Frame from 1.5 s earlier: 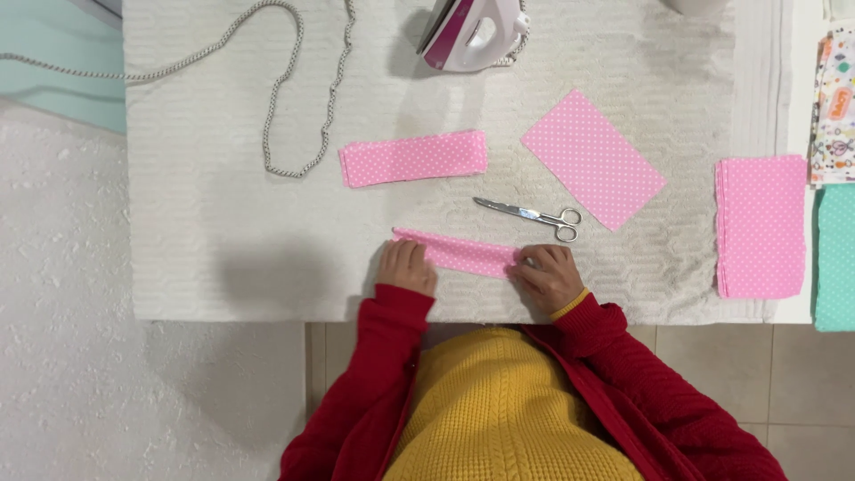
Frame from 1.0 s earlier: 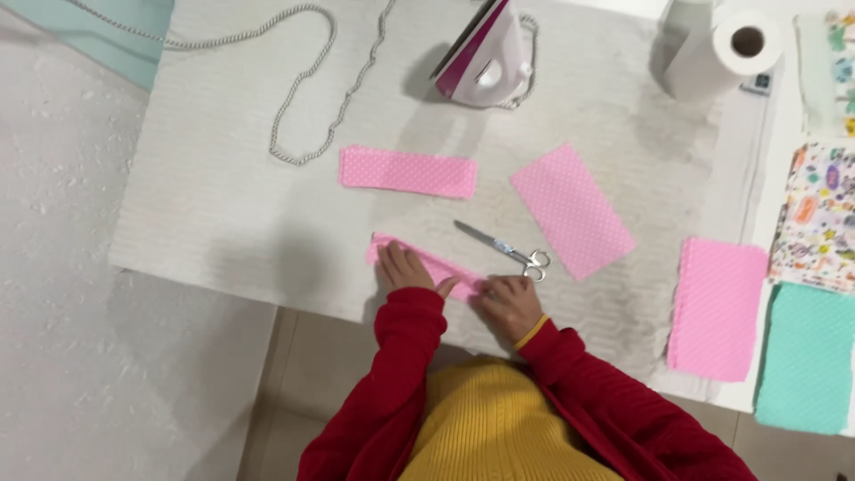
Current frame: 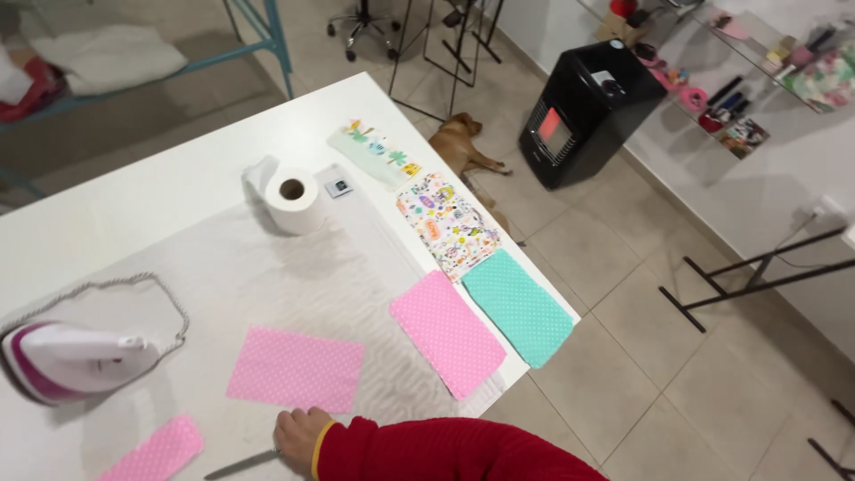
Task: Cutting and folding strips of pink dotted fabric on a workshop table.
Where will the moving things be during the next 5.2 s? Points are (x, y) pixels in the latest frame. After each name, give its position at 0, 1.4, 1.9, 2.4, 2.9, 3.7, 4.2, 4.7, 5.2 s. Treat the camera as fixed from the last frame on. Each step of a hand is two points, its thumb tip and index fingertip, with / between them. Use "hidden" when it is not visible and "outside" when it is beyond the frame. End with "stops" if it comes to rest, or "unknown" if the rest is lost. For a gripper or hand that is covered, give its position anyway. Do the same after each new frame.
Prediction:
left hand: (405, 310)/(347, 260) (331, 380)/(258, 353) outside outside outside outside outside outside outside
right hand: (291, 451)/(292, 436) (309, 448)/(298, 435) outside outside outside outside outside outside (315, 475)/(294, 468)

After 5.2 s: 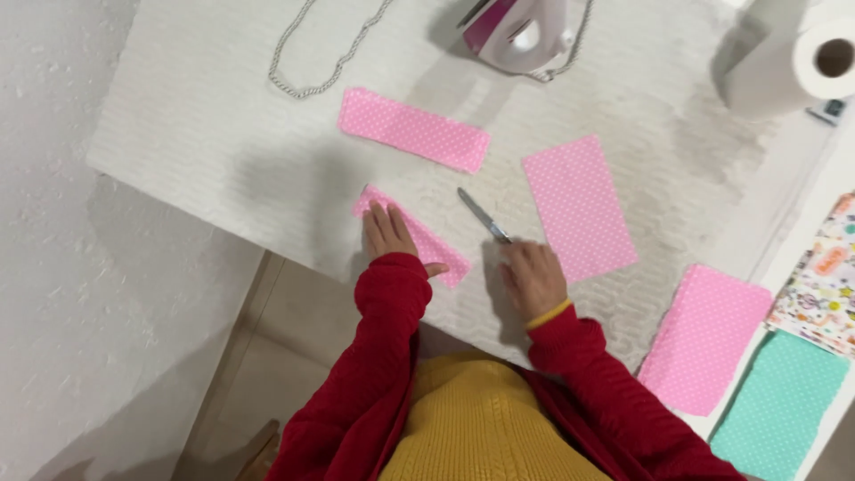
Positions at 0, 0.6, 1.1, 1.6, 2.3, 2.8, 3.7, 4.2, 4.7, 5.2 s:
pink dotted fabric piece: (419, 238) (410, 220) (416, 219) (416, 220) (418, 223) (420, 204) (408, 223) (415, 225) stops
metal scissors: (498, 232) (503, 236) (525, 297) (500, 275) (500, 277) (501, 260) (480, 261) (478, 260) (483, 270) (460, 249)
left hand: (447, 268)/(387, 203) (442, 261)/(383, 188) (446, 257)/(381, 189) (446, 257)/(384, 188) (447, 258)/(384, 189) (446, 243)/(391, 170) (446, 264)/(379, 193) (448, 263)/(383, 193) stops
right hand: (500, 272)/(499, 252) (514, 259)/(504, 251) (537, 326)/(522, 326) (519, 289)/(505, 308) (509, 297)/(511, 308) (510, 283)/(515, 291) (501, 291)/(495, 303) (495, 280)/(490, 297) (496, 296)/(503, 303) (478, 265)/(478, 284)

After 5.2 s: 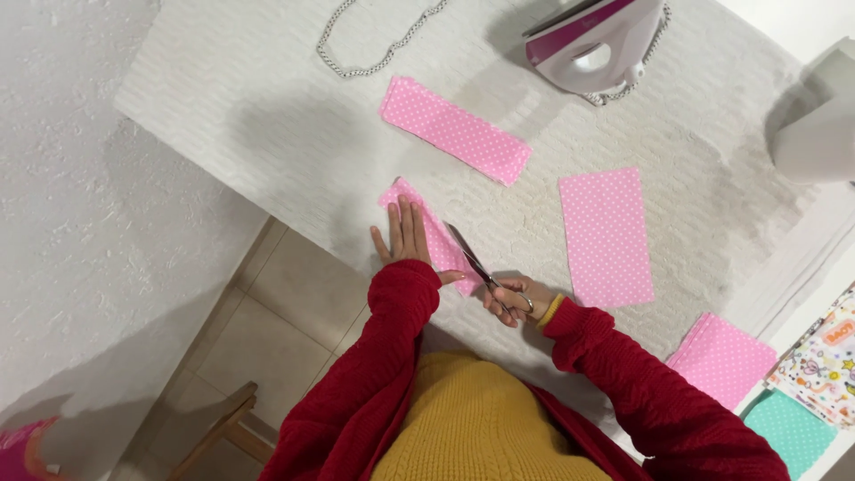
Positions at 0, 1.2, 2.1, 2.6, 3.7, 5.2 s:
pink dotted fabric piece: (437, 238) (438, 239) (437, 237) (443, 235) (444, 236) (398, 120)
metal scissors: (482, 271) (466, 247) (457, 233) (457, 223) (450, 209) (490, 255)
left hand: (465, 281)/(412, 204) (463, 283)/(414, 204) (465, 280)/(414, 204) (467, 279)/(413, 204) (467, 278)/(414, 206) (359, 94)/(352, 63)
right hand: (496, 289)/(490, 307) (478, 270)/(482, 286) (466, 254)/(476, 268) (464, 246)/(472, 258) (453, 234)/(469, 238) (446, 150)/(469, 127)

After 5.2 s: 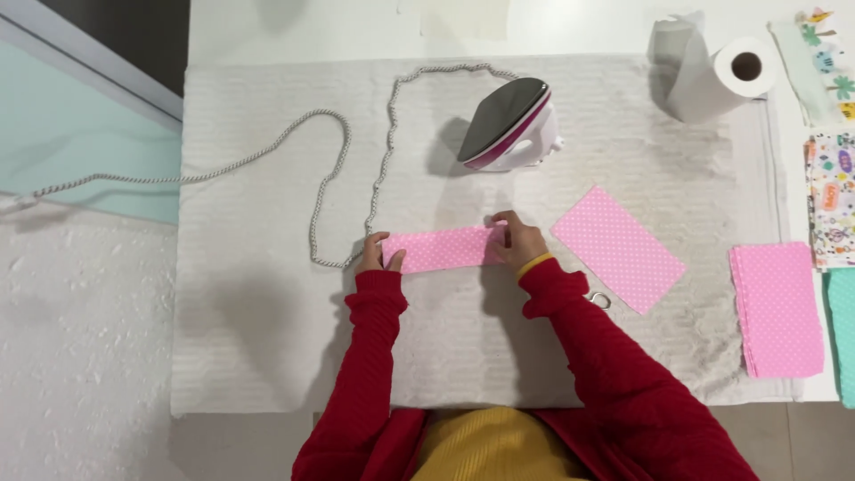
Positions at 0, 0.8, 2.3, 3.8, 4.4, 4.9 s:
pink dotted fabric piece: (444, 249) (456, 234) stops
pink dotted fabric piece: (619, 249) (638, 238) (527, 330) (573, 276) (607, 256) (620, 259)
metal scissors: (577, 289) (577, 289) (577, 289) (577, 289) (577, 289) (589, 313)
left hand: (403, 252)/(385, 236) (591, 270)/(612, 259) (476, 338)/(490, 331) (557, 232)/(554, 211) (595, 225)/(608, 219) (605, 272)/(624, 235)
right hand: (491, 244)/(495, 217) (657, 298)/(661, 280) (579, 341)/(577, 331) (593, 313)/(601, 308) (615, 296)/(624, 280) (564, 298)/(578, 281)

